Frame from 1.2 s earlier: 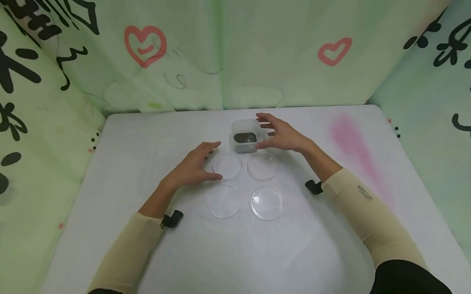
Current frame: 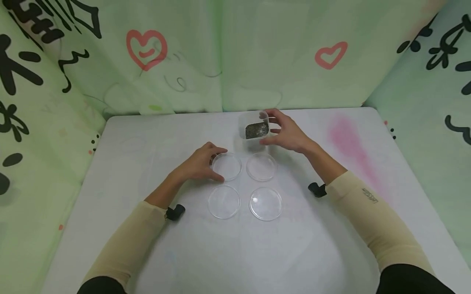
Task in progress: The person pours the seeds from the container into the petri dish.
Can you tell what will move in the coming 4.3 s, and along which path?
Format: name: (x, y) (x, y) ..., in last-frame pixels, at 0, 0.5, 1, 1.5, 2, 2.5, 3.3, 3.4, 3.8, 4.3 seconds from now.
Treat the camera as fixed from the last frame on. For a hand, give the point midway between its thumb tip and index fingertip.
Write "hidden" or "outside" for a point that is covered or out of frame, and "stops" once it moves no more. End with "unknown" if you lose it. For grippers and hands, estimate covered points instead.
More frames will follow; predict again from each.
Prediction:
clear square plastic seed container: (254, 127) (255, 132) (251, 138) (248, 142) (245, 145) (242, 146) (236, 147) (235, 147) (233, 147) (231, 147)
right hand: (266, 129) (267, 131) (261, 137) (257, 140) (254, 144) (251, 145) (246, 147) stops

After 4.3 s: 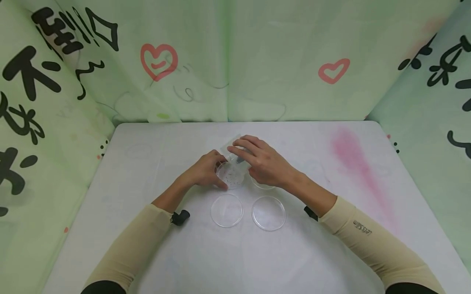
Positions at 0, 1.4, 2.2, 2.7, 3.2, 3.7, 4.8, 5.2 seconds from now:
clear square plastic seed container: (235, 154) (235, 154) (236, 154) (235, 154) (234, 156) (235, 155) (251, 142) (254, 142)
right hand: (248, 155) (247, 157) (247, 156) (246, 155) (245, 158) (246, 157) (266, 141) (267, 143)

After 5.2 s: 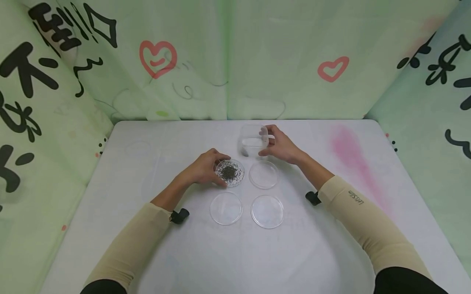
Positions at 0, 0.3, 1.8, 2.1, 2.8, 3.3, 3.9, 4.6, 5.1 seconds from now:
clear round petri dish lid: (226, 208) (226, 208) (226, 208) (226, 208) (241, 198) (256, 179) (262, 170) (252, 164) (240, 170)
right hand: (267, 141) (268, 141) (234, 207) (234, 208) (246, 196) (262, 176) (266, 166) (255, 162) (248, 170)

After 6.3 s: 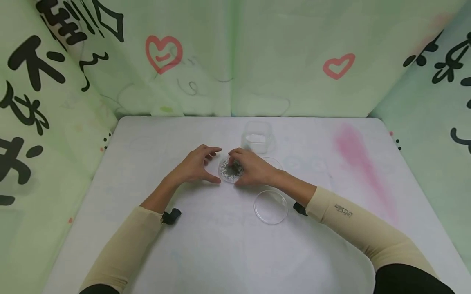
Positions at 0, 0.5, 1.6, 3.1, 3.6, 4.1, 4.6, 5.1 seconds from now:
clear square plastic seed container: (258, 136) (258, 136) (258, 136) (311, 146) (306, 151) (303, 154) (297, 154) (290, 156)
left hand: (228, 165) (235, 164) (270, 171) (276, 171) stops
right hand: (240, 174) (253, 156) (271, 134) (320, 143) (314, 150) (307, 153) (300, 154) (294, 156)

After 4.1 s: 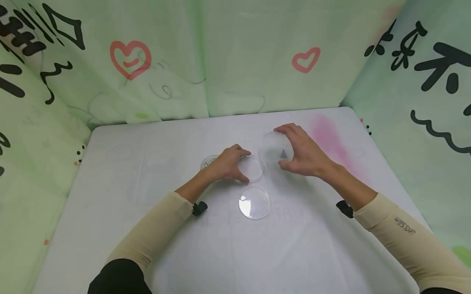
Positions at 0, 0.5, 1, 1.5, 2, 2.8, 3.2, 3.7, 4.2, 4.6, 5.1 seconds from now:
clear square plastic seed container: (278, 148) (272, 149) (266, 151) (263, 152) (261, 152) (259, 151) stops
right hand: (283, 146) (276, 148) (271, 151) (268, 152) (267, 152) (266, 150) stops

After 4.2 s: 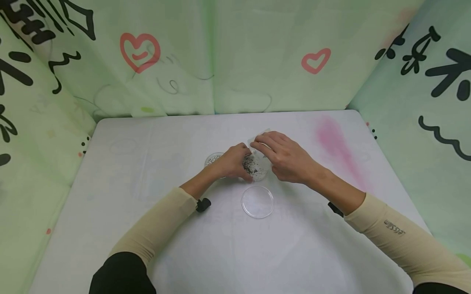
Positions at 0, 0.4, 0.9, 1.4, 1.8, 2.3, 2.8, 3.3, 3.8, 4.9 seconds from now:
clear square plastic seed container: (263, 149) (263, 149) (263, 149) (266, 145) (267, 135) (257, 131) stops
clear round petri dish lid: (258, 202) (258, 202) (258, 202) (258, 202) (258, 202) (258, 202) (258, 202) (258, 202) (258, 201) (271, 190)
right hand: (269, 151) (269, 151) (269, 151) (273, 145) (275, 133) (268, 129) (268, 130) (274, 140) (267, 194) (278, 189)

